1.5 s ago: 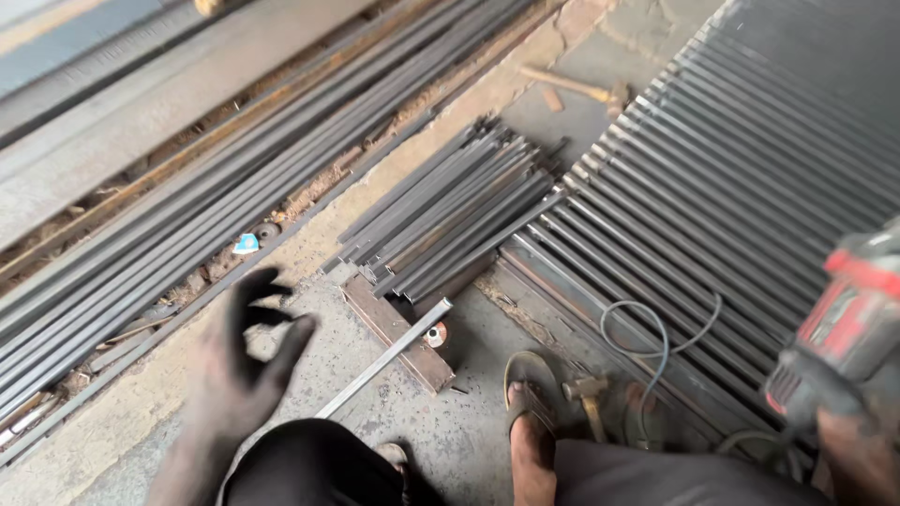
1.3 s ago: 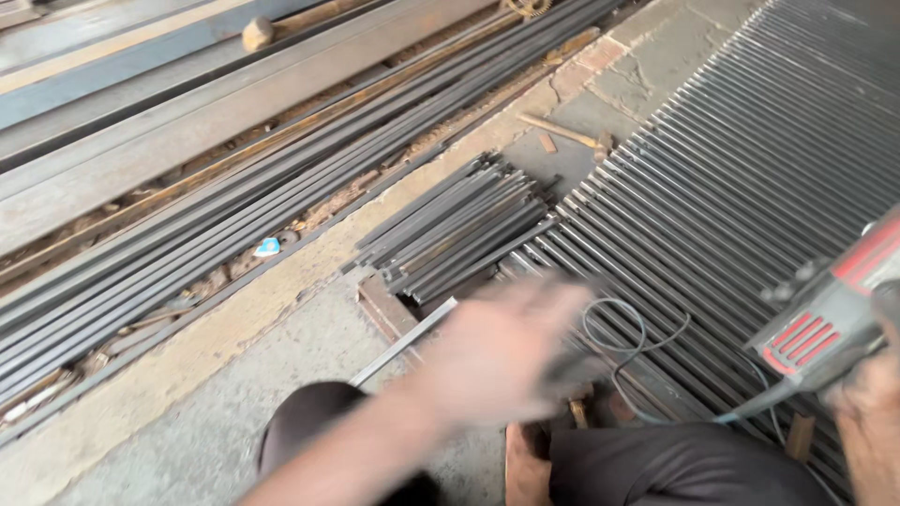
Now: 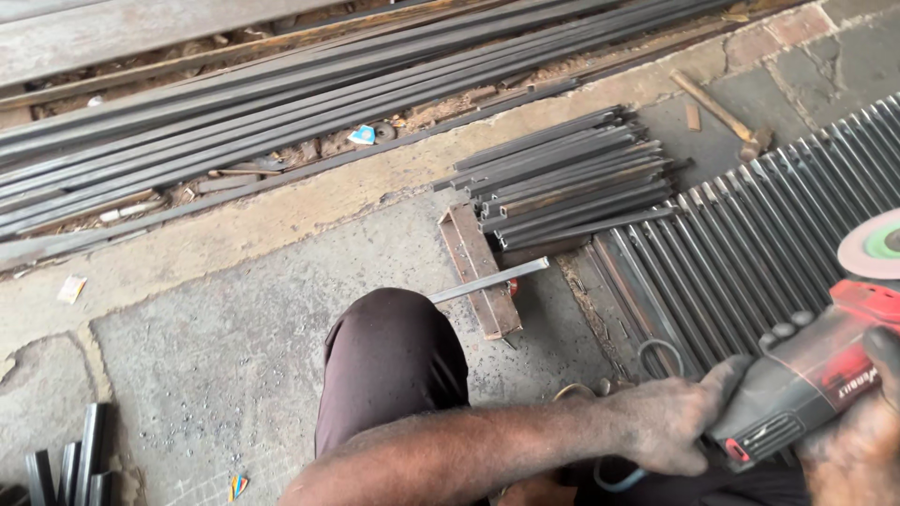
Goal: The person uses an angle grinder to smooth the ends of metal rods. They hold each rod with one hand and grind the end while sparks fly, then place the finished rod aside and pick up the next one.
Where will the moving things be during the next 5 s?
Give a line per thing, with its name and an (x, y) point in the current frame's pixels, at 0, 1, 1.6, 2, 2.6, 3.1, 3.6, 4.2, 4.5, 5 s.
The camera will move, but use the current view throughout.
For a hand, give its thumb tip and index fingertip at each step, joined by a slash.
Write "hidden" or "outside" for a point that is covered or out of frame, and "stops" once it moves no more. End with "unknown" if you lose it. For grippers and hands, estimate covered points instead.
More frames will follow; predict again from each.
red and grey angle grinder: (830, 358) (569, 277) (557, 287) (553, 291) (560, 286) (557, 296) (555, 302) (556, 293) (553, 297) (560, 287)
square steel rod with pointed tip: (439, 297) (432, 298) (434, 310) (435, 311) (435, 310) (438, 308) (436, 303) (435, 315) stops
left hand: (703, 460)/(736, 351) (450, 288)/(438, 274) (444, 287)/(437, 289) (445, 287)/(438, 287) (443, 292)/(442, 283) (445, 286)/(442, 283) (445, 283)/(440, 283) (443, 296)/(436, 299) stops
right hand: (879, 343)/(830, 320) (556, 311)/(582, 259) (546, 311)/(581, 261) (546, 309)/(579, 260) (548, 310)/(580, 261) (549, 313)/(580, 265) (553, 326)/(583, 279) (551, 320)/(580, 274) (546, 322)/(576, 270) (552, 317)/(582, 265)

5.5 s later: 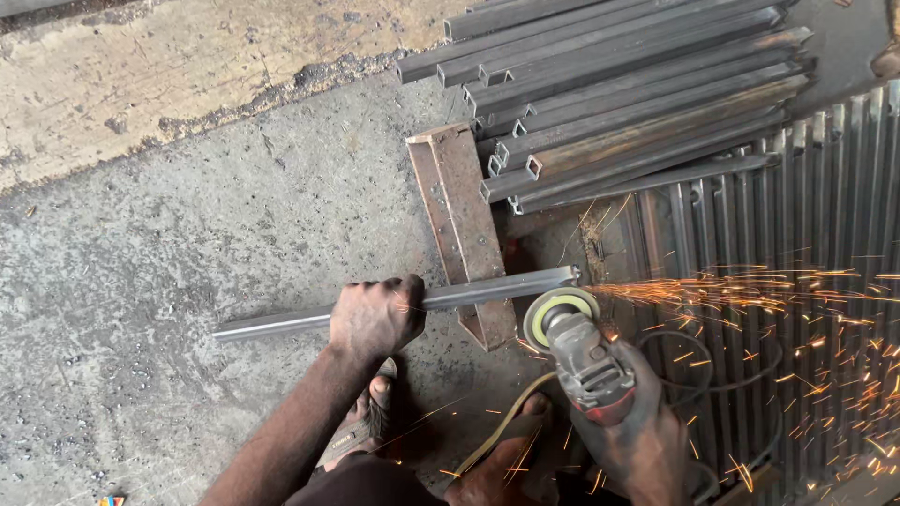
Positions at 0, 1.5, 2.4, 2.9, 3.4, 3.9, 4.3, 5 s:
red and grey angle grinder: (588, 365) (596, 371) (606, 365) (582, 365) (544, 354) (571, 345) (562, 363) (590, 360)
right hand: (575, 399)/(636, 342) (578, 409)/(643, 344) (592, 411)/(656, 348) (569, 403)/(624, 332) (539, 392)/(595, 328) (550, 381)/(614, 324) (548, 408)/(604, 344) (570, 409)/(637, 347)

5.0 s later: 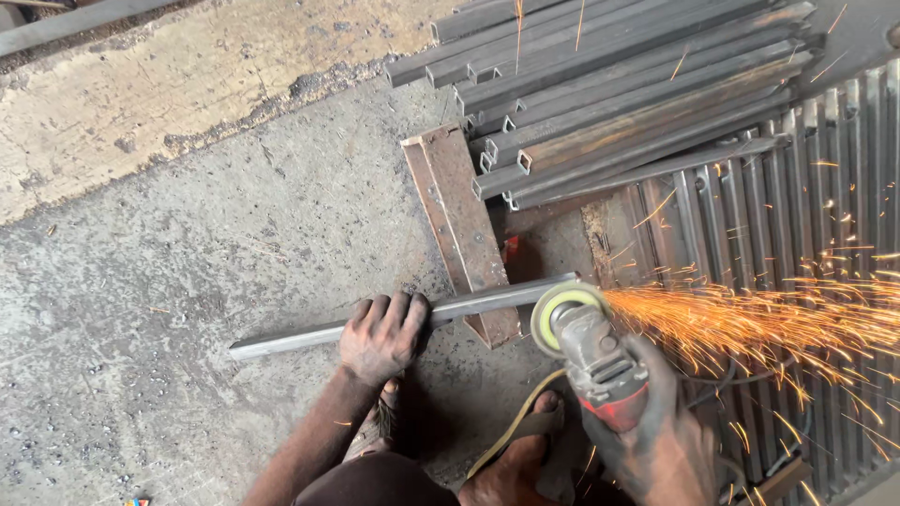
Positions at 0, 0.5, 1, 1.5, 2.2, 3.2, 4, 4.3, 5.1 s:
red and grey angle grinder: (598, 363) (609, 356) (610, 360) (605, 372) (631, 364) (592, 366) (603, 365) (586, 368) (529, 370)
right hand: (579, 414)/(646, 348) (577, 407)/(645, 341) (576, 405)/(616, 338) (581, 402)/(648, 330) (594, 393)/(651, 320) (577, 417)/(642, 340) (582, 414)/(639, 347) (577, 417)/(628, 354) (529, 409)/(572, 334)

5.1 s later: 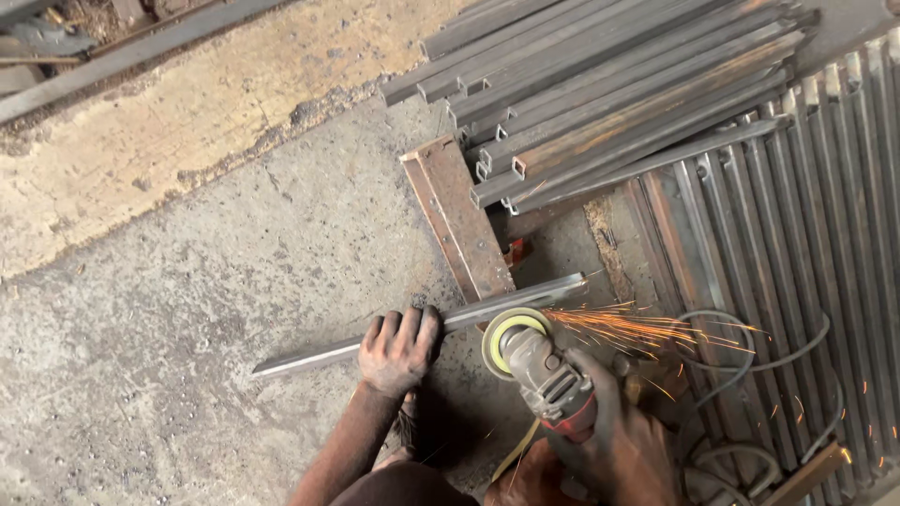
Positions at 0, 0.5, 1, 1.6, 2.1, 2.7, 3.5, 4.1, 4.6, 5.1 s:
red and grey angle grinder: (548, 379) (578, 358) (685, 353) (752, 370) (649, 362) (614, 367) (596, 342) (588, 340) (592, 332) (583, 348)
square steel rod with pointed tip: (418, 327) (418, 320) (412, 322) (393, 318) (389, 327) (403, 329) (401, 319) (401, 314) (401, 313) (396, 319)
left hand: (430, 320)/(427, 305) (426, 322)/(425, 304) (431, 318)/(419, 304) (442, 324)/(414, 329) (404, 326)/(398, 330) (425, 316)/(404, 316) (414, 311)/(404, 306) (412, 313)/(408, 308) (411, 314)/(407, 309) (407, 312)/(400, 314)
right hand: (551, 418)/(590, 342) (553, 409)/(609, 341) (648, 401)/(745, 337) (744, 436)/(797, 335) (632, 403)/(684, 340) (606, 409)/(656, 340) (592, 388)/(641, 324) (578, 383)/(628, 326) (576, 376)/(629, 321) (571, 385)/(626, 333)

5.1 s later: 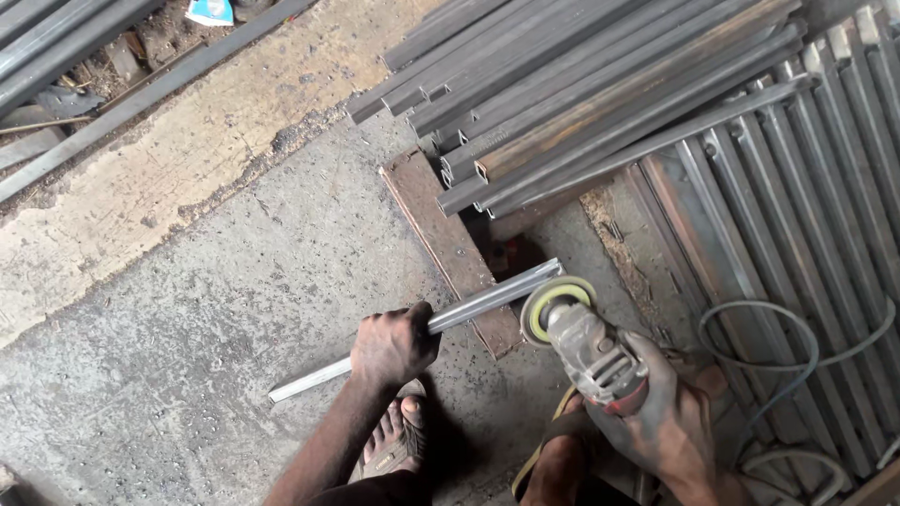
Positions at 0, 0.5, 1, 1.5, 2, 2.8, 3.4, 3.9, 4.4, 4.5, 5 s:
red and grey angle grinder: (595, 353) (572, 355) (559, 352) (570, 370) (590, 371) (566, 361) (556, 361) (552, 366) (620, 368) (613, 358) (622, 349)
square steel rod with pointed tip: (416, 330) (411, 335) (411, 332) (406, 331) (414, 335) (407, 337) (403, 334) (395, 334) (405, 344) stops
left hand: (426, 322)/(421, 325) (426, 332)/(426, 327) (417, 337)/(426, 331) (413, 326)/(406, 329) (428, 333)/(412, 332) (420, 331)/(418, 327) (417, 333)/(413, 334) (405, 327)/(402, 332) (417, 340)/(411, 347) (414, 335)/(413, 334) (414, 334)/(410, 329)
right hand: (585, 392)/(638, 335) (571, 394)/(620, 334) (568, 391)/(614, 326) (573, 415)/(609, 341) (586, 417)/(634, 343) (573, 403)/(611, 340) (567, 408)/(596, 340) (559, 413)/(587, 344) (621, 419)/(675, 343) (611, 412)/(662, 326) (627, 407)/(663, 317)

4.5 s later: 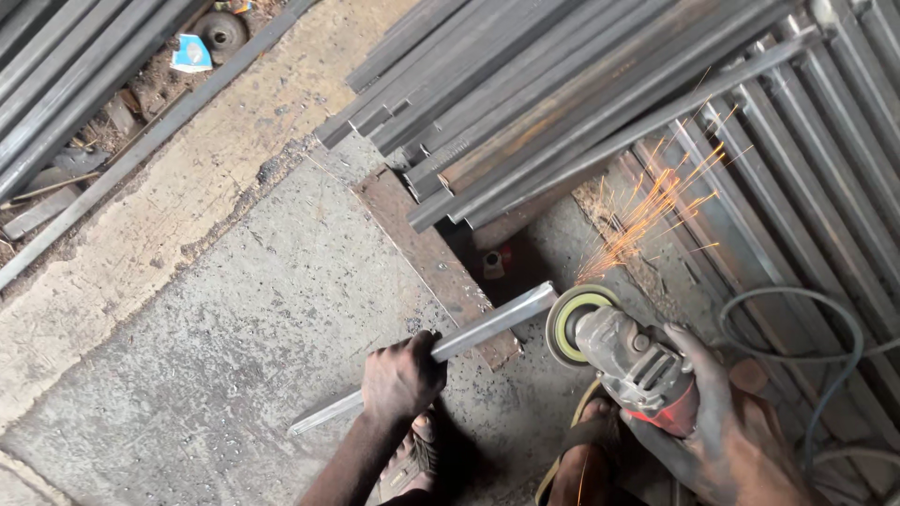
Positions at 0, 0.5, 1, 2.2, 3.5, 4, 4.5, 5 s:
red and grey angle grinder: (633, 363) (641, 352) (638, 356) (607, 332) (617, 336) (598, 333) (599, 334) (588, 333)
square steel rod with pointed tip: (423, 360) (422, 354) (414, 355) (385, 349) (377, 338) stops
left hand: (431, 347)/(431, 346) (432, 346)/(428, 342) (424, 344)/(421, 343) (404, 356)/(397, 367) (390, 326)/(380, 339) (383, 326)/(379, 333) (388, 327)/(382, 333) (391, 328)/(385, 328)
right hand: (635, 420)/(684, 324) (651, 416)/(684, 314) (678, 361)/(678, 336) (607, 405)/(645, 299) (608, 403)/(651, 300) (594, 390)/(631, 298) (596, 388)/(635, 300) (596, 382)/(634, 311)

